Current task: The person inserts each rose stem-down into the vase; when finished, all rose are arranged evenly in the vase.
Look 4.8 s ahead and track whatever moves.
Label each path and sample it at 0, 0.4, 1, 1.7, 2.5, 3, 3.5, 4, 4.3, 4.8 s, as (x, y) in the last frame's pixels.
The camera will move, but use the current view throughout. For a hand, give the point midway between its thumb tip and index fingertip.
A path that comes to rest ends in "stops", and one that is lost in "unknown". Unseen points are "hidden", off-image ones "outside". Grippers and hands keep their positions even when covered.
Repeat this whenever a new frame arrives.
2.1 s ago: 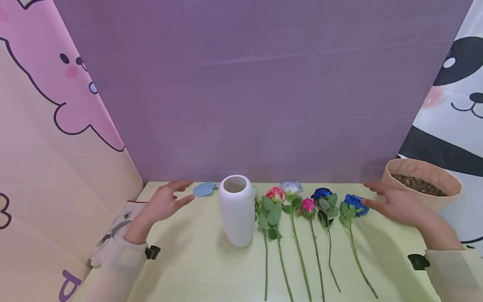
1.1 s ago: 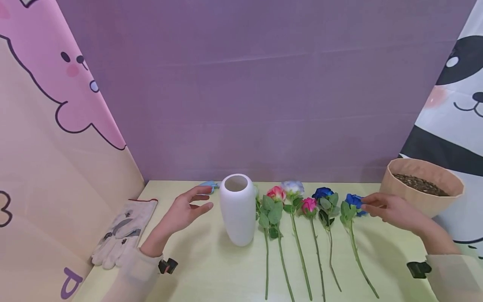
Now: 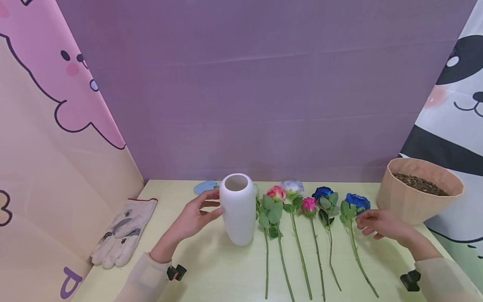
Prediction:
blue rose with light green leaves: (350, 220) (350, 220) (350, 221) (351, 213) (348, 194) (346, 181) (343, 173) (342, 166) (340, 162) (336, 154)
right hand: (362, 218) (361, 224) (356, 227) (359, 221) (350, 202) (345, 192) (341, 180) (340, 173) (337, 168) (332, 160)

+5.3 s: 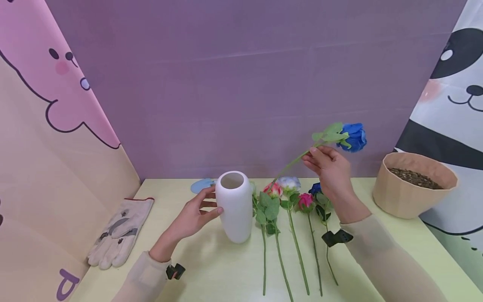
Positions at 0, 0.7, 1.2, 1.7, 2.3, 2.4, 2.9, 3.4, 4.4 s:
blue rose with light green leaves: (322, 143) (315, 137) (311, 135) (296, 138) (274, 147) (273, 147) (271, 146) (261, 148) (248, 150)
right hand: (320, 149) (311, 143) (306, 140) (294, 145) (273, 155) (272, 155) (271, 155) (263, 158) (253, 163)

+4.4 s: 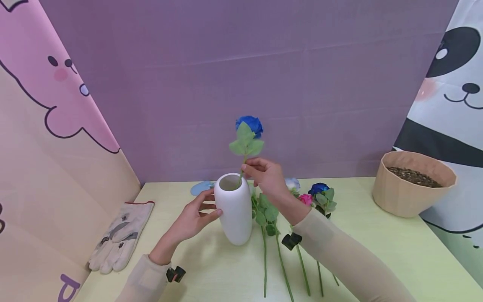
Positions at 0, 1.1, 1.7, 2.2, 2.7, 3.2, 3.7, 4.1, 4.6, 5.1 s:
blue rose with light green leaves: (247, 152) (225, 162) (230, 181) stops
right hand: (252, 164) (243, 172) (250, 174) (261, 176) (275, 177) (289, 180) (305, 188) (315, 192) (322, 199) (329, 208)

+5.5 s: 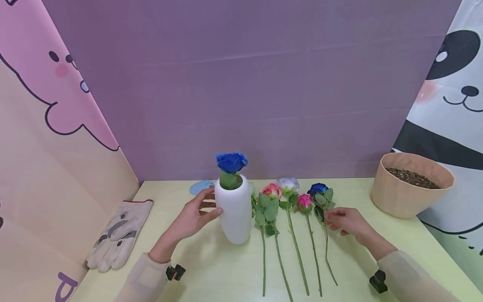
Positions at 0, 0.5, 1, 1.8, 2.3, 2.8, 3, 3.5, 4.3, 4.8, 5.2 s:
blue rose with dark leaves and thin stem: (324, 219) (324, 219) (324, 219) (324, 205) (317, 193) (315, 179) (316, 174) (314, 160) (311, 147) (310, 142) (305, 141)
right hand: (331, 214) (331, 220) (330, 222) (328, 209) (322, 197) (316, 186) (314, 180) (309, 167) (305, 155) (304, 149) (296, 150)

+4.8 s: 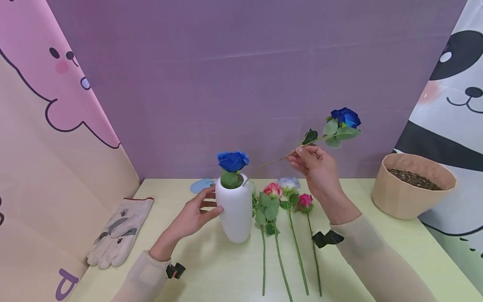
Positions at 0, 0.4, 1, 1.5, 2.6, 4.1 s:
blue rose with dark leaves and thin stem: (312, 142) (307, 141) (279, 148) (269, 148) (254, 149) (244, 156)
right hand: (305, 149) (298, 150) (275, 158) (267, 159) (258, 158) (252, 162)

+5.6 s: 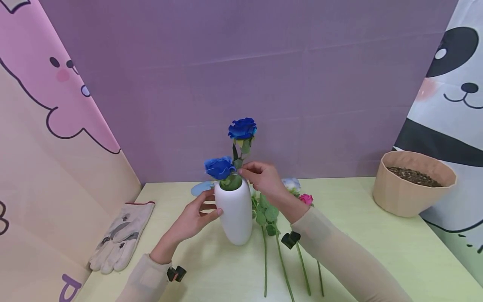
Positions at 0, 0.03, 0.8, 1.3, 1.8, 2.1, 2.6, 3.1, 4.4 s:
right hand: (248, 171) (248, 171) (260, 173) (280, 177) (296, 188) (304, 194) (314, 204) (319, 219) (317, 228)

